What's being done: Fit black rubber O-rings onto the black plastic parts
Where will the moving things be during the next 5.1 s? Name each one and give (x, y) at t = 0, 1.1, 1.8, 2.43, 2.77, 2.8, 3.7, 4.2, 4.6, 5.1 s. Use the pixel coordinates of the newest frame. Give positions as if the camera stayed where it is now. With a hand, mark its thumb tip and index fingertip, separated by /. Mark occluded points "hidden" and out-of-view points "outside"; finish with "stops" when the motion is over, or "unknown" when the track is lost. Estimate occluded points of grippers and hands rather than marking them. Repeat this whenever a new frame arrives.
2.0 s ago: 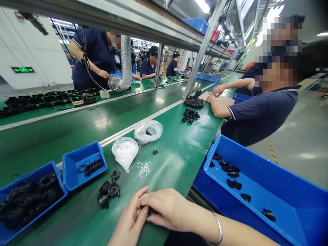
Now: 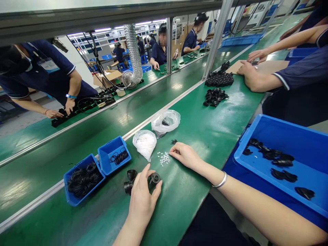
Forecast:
black round plastic housing: (154, 180) (158, 185) (161, 188) (161, 185) (159, 185) (159, 185) (157, 186) (155, 186) (155, 187) (164, 192)
left hand: (157, 182)/(150, 166) (169, 191)/(165, 175) (168, 194)/(169, 178) (170, 188)/(169, 177) (169, 187)/(168, 176) (169, 187)/(168, 176) (169, 191)/(167, 177) (169, 192)/(167, 177) (169, 192)/(167, 178) (169, 192)/(169, 180)
right hand: (171, 153)/(172, 155) (170, 183)/(166, 185) (167, 192)/(168, 195) (172, 145)/(170, 146) (171, 151)/(171, 153) (170, 153)/(171, 155) (175, 194)/(161, 184) (175, 195)/(161, 184) (176, 194)/(162, 186) (171, 203)/(162, 189)

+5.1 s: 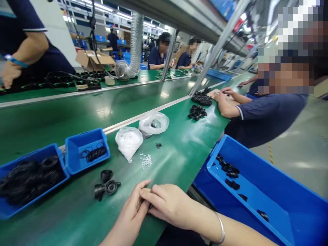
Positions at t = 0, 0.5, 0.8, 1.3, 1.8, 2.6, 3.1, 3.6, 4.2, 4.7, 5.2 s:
black round plastic housing: (145, 198) (175, 156) hidden hidden hidden hidden hidden hidden hidden hidden hidden
black round plastic housing: (111, 187) (111, 187) hidden hidden hidden hidden (134, 187) (135, 187) (139, 186) (138, 191) (135, 191)
small white plastic pin: hidden hidden hidden hidden hidden hidden hidden (161, 161) (160, 163) (153, 180) (151, 184)
left hand: (148, 198)/(150, 184) (147, 195)/(143, 173) (119, 189)/(123, 172) (104, 187)/(116, 170) (109, 185)/(108, 168) (113, 175)/(114, 169) (133, 176)/(142, 179) (136, 178)/(140, 184) (137, 181)/(142, 178) (143, 197)/(145, 176) (143, 194)/(144, 176)
right hand: (150, 210)/(142, 194) (173, 160)/(174, 155) (184, 140)/(185, 136) (167, 152)/(164, 149) (149, 154)/(149, 154) (157, 155)/(157, 156) (164, 163)/(162, 164) (164, 162)/(162, 163) (164, 164)/(161, 166) (156, 179)/(155, 184) (156, 185)/(154, 189)

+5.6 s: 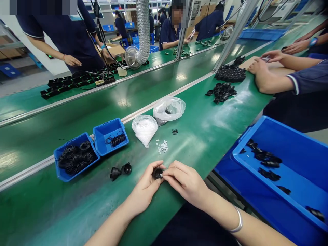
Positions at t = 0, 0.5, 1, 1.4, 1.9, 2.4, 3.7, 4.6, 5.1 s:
black round plastic housing: (157, 174) (158, 174) (157, 173) (158, 170) (157, 170) (154, 170) (155, 171) (161, 177) (203, 120)
small white plastic pin: (161, 175) (160, 173) (159, 171) (158, 170) (157, 170) hidden hidden hidden hidden
left hand: (163, 177)/(164, 163) (163, 180)/(164, 163) (163, 178)/(165, 161) (163, 172)/(165, 160) (164, 173)/(166, 162) (162, 174)/(164, 166) (159, 176)/(161, 163) (159, 175)/(164, 167) (144, 167)/(140, 155)
right hand: (168, 176)/(164, 176) (163, 177)/(163, 179) (162, 167)/(163, 170) (178, 135)/(177, 136) (177, 136)/(178, 140) (159, 170)/(159, 173) (167, 180)/(155, 169) (159, 187)/(155, 175) (202, 125)/(202, 120)

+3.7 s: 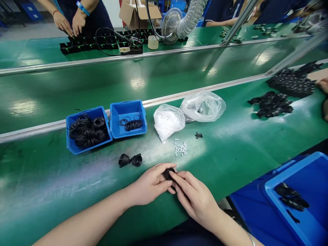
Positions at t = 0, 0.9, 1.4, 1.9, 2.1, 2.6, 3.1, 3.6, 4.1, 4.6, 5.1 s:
black round plastic housing: (169, 174) (176, 184) (241, 133) hidden hidden hidden hidden hidden hidden hidden hidden
black round plastic housing: (137, 160) (137, 160) hidden hidden hidden (174, 182) (172, 173) (171, 172) (172, 174) stops
small white plastic pin: hidden hidden hidden hidden hidden hidden hidden (191, 147) (174, 174) stops
left hand: (175, 183)/(178, 167) (174, 182)/(180, 173) (159, 167)/(156, 150) (131, 170)/(145, 154) (152, 170)/(157, 159) (178, 171)/(183, 177) (173, 165)/(179, 168) (175, 171)/(181, 168) (178, 182)/(179, 168) (171, 182)/(178, 167) (179, 180)/(180, 169)
right hand: (180, 188)/(171, 173) (171, 195)/(169, 179) (238, 139)/(239, 133) (222, 148)/(220, 142) (208, 147)/(205, 147) (191, 145)/(188, 145) (192, 145)/(192, 148) (196, 149)/(193, 152) (181, 178)/(177, 178) (177, 182)/(174, 184) (207, 144)/(203, 145)

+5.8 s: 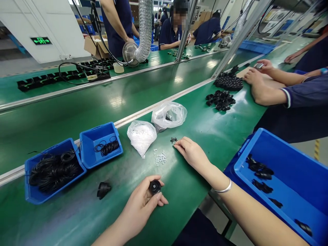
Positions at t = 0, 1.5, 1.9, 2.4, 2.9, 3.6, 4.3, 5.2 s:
black round plastic housing: (155, 187) (155, 187) (154, 186) (153, 186) (153, 187) (152, 185) (153, 186) (155, 195)
tiny black rubber O-ring: hidden (171, 150) (171, 152) (159, 178) hidden hidden hidden hidden
right hand: (176, 145)/(175, 147) (175, 153)/(172, 153) (175, 154)/(172, 152) (165, 177)/(163, 179) (159, 189)/(155, 189) (165, 199)/(150, 186) (166, 198)/(150, 187) (163, 204)/(152, 188)

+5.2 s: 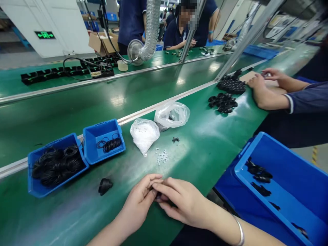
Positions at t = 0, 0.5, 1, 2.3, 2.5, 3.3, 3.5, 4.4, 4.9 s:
black round plastic housing: (157, 193) (196, 147) hidden hidden hidden hidden hidden hidden hidden
black round plastic housing: (105, 186) (105, 186) (105, 186) (162, 175) (161, 176) (161, 179) (164, 177) (165, 181) (163, 177)
small white plastic pin: hidden hidden hidden hidden hidden (170, 153) (171, 160) (166, 171) (164, 177)
right hand: (165, 202)/(154, 186) (193, 152)/(193, 145) (202, 135)/(199, 132) (168, 150)/(169, 152) (168, 150)/(169, 153) (172, 151)/(172, 155) (175, 157)/(175, 162) (171, 186)/(171, 190) (182, 146)/(180, 145)

